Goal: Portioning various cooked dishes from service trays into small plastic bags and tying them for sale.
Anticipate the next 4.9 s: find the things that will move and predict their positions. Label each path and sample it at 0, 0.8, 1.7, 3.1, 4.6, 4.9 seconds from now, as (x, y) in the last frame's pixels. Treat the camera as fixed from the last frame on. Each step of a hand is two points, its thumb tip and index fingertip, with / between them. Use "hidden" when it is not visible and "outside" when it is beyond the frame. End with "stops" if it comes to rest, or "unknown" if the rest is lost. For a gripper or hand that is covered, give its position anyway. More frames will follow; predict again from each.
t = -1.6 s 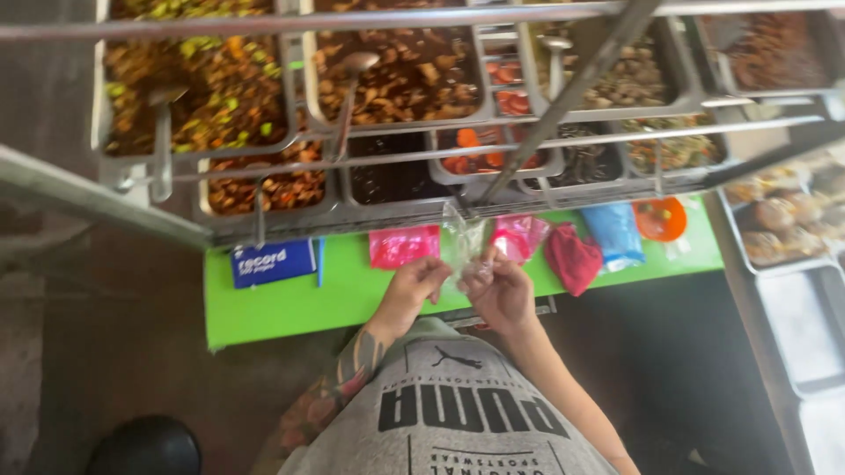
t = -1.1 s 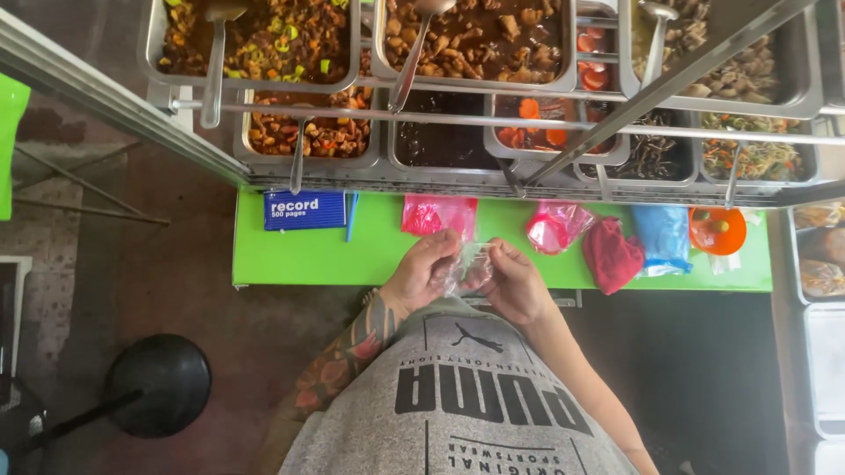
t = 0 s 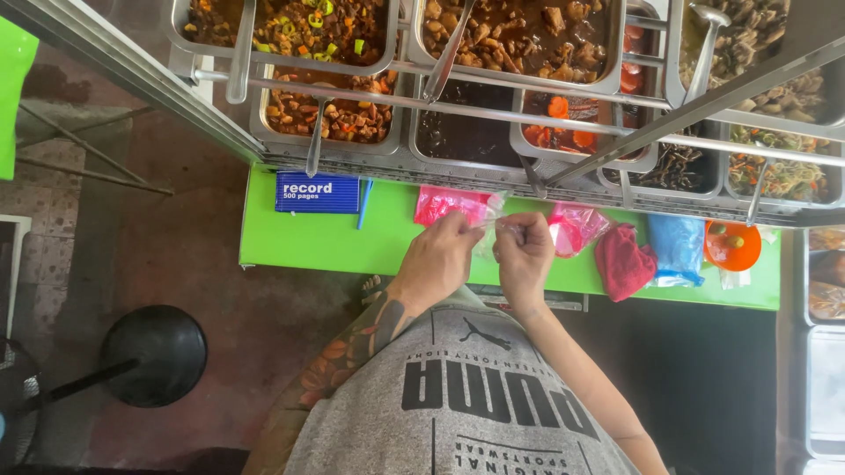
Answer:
small clear plastic bag: (487, 227) (438, 224) (477, 242) (399, 182) (377, 145) (377, 148)
metal serving spoon: (317, 129) (317, 129) (317, 129) (317, 115) (297, 120) (291, 118)
left hand: (468, 241)/(479, 237) (424, 227)/(426, 229) (336, 309)/(338, 307) (330, 146)/(321, 136) (312, 121)/(315, 114) (296, 139)/(301, 134)
right hand: (502, 229)/(504, 223) (449, 240)/(447, 238) (505, 240)/(494, 239) (427, 182)/(413, 168) (405, 136)/(390, 128) (405, 140)/(389, 130)

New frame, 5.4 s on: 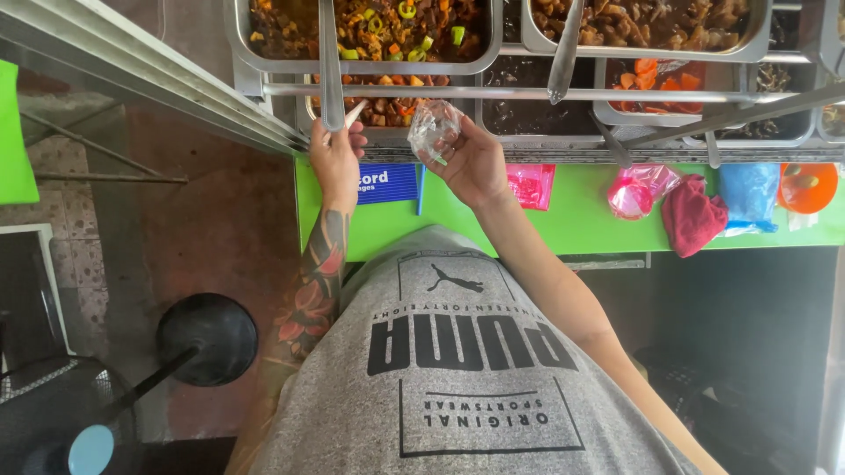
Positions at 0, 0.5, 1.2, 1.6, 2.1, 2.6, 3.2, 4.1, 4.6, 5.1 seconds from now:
small clear plastic bag: (433, 132) (427, 124) (419, 114) (427, 121) (435, 133) (426, 125) (424, 120) (435, 125) stops
metal serving spoon: (357, 111) (353, 105) (381, 121) (376, 126) (361, 109) (355, 105) (383, 127) (364, 109) (356, 103) (397, 132)
left hand: (339, 120)/(347, 116) (329, 126)/(333, 129) (376, 164)/(378, 147) (380, 179)/(385, 163) (353, 123)/(358, 116) (337, 122)/(342, 122) (376, 164)/(379, 148) (349, 120)/(356, 117) (338, 122)/(339, 125) (397, 174)/(401, 161)
right hand: (465, 119)/(449, 110) (458, 102)/(445, 107) (441, 100)/(429, 95) (459, 97)/(443, 109) (470, 118)/(452, 116) (457, 99)/(446, 113) (445, 100)/(428, 94) (474, 101)/(462, 116) (457, 99)/(454, 110) (457, 100)/(439, 104)

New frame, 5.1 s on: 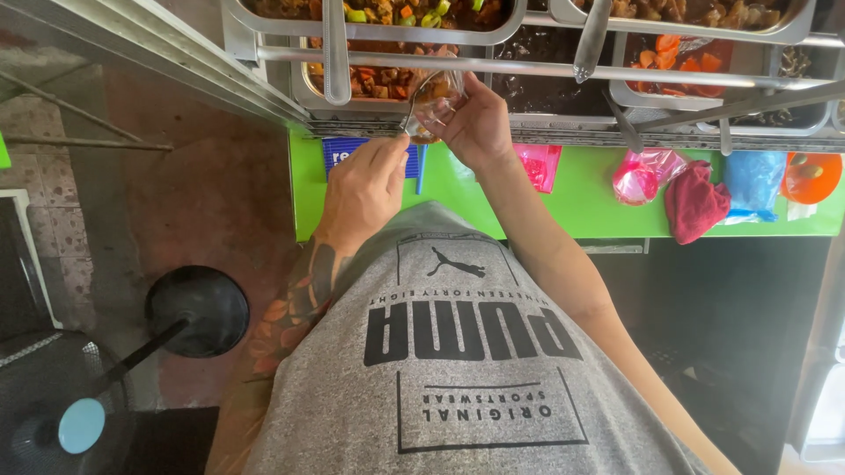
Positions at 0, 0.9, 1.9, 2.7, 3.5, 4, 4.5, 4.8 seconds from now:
small clear plastic bag: (434, 103) (441, 103) (430, 103) (437, 102) (433, 102) (438, 104) (449, 121) (434, 106)
metal serving spoon: (408, 115) (380, 70) (378, 89) (357, 71) (369, 87) (411, 127) (372, 63) (376, 62)
left hand: (401, 156)/(406, 141) (380, 90)/(380, 79) (351, 104)/(359, 101) (365, 69)/(370, 65) (342, 103)/(352, 99) (406, 164)/(410, 147) (362, 95)/(364, 93) (379, 79)/(374, 64)
right hand: (465, 76)/(445, 80) (476, 85)/(463, 80) (463, 73)/(452, 76) (475, 74)/(453, 70) (469, 70)/(457, 71) (467, 85)/(454, 77) (472, 108)/(461, 86) (461, 83)/(458, 75)

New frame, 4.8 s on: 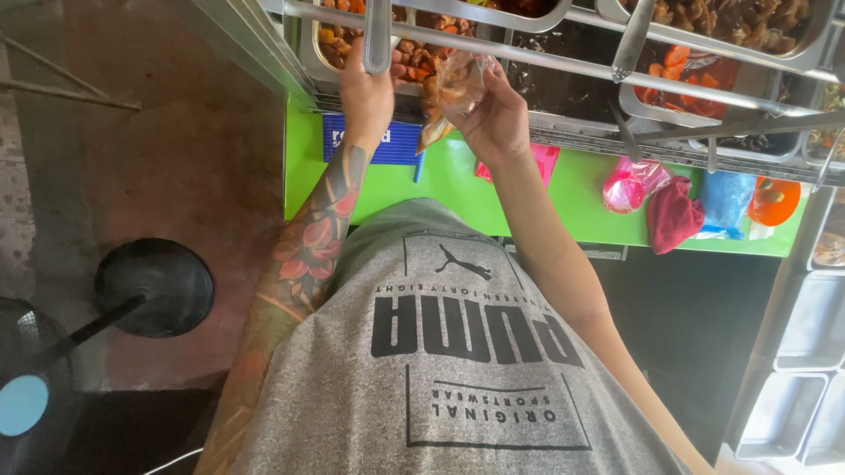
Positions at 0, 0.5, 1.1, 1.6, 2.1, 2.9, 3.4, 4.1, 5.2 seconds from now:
metal serving spoon: (393, 42) (379, 43) (405, 94) (374, 39) (371, 44) (367, 49) (367, 52) (362, 47) (356, 44)
left hand: (394, 60)/(391, 44) (357, 57)/(364, 50) (398, 118)/(402, 103) (364, 73)/(363, 57) (357, 60)/(361, 51) (354, 61)/(361, 52) (353, 64)/(358, 65) (367, 61)/(366, 51) (358, 64)/(361, 54)
right hand: (483, 74)/(479, 66) (475, 70)/(478, 63) (475, 63)/(466, 43) (484, 95)/(477, 73) (480, 71)/(480, 66) (478, 66)/(479, 66) (474, 61)/(470, 55) (475, 64)/(477, 64) (475, 59)/(468, 41)

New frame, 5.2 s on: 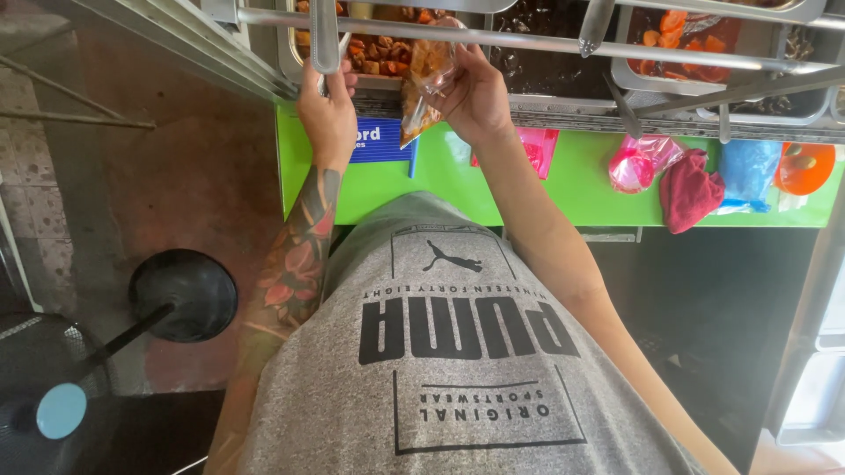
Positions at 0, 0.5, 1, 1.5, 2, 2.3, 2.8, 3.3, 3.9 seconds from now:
small clear plastic bag: (426, 82) (424, 81) (425, 82) (426, 82) (426, 80) (426, 79) (427, 83) (454, 107) (451, 191)
metal serving spoon: (345, 45) (349, 51) (340, 45) (344, 44) (348, 47) (340, 40) (378, 63) (366, 79) (366, 79)
left hand: (338, 67)/(340, 57) (327, 68)/(332, 69) (338, 67)/(341, 57) (321, 61)/(325, 61) (341, 74)/(341, 55) (326, 58)/(330, 51) (357, 95)/(363, 76) (407, 119)/(395, 105) (430, 184)/(425, 190)
right hand: (456, 50)/(447, 32) (454, 48)/(444, 34) (453, 49)/(446, 24) (454, 48)/(444, 31) (453, 46)/(445, 39) (454, 46)/(452, 46) (452, 49)/(443, 28) (471, 98)/(456, 74) (471, 179)/(472, 177)

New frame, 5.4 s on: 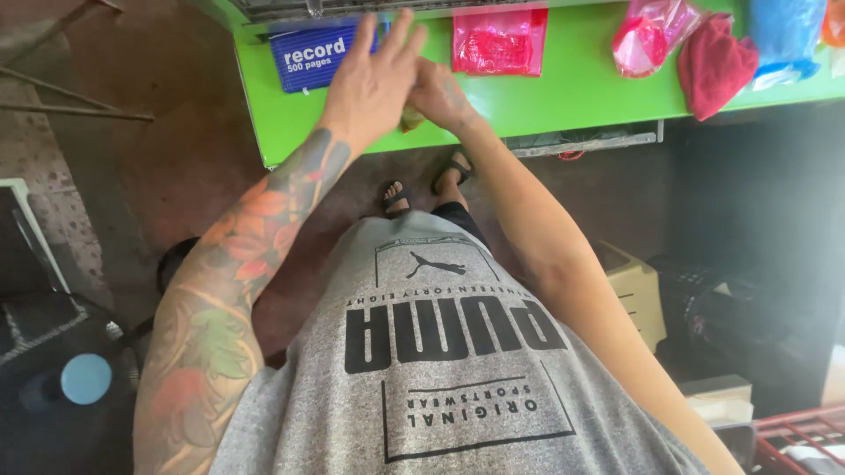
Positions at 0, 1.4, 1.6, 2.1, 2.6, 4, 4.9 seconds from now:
small clear plastic bag: (412, 116) (397, 69) (424, 68) (415, 110) (410, 110) (399, 111) (406, 115)
left hand: (398, 92)/(411, 58) (435, 89)/(444, 103) (430, 99)/(425, 110) (410, 88)/(412, 98) (416, 94)/(414, 84) (390, 90)/(385, 89) (395, 93)/(389, 108)
right hand: (404, 96)/(400, 85) (411, 59)/(416, 61) (427, 76)/(432, 83) (410, 98)/(413, 86) (403, 93)/(406, 89) (392, 92)/(395, 84) (395, 105)/(403, 105)

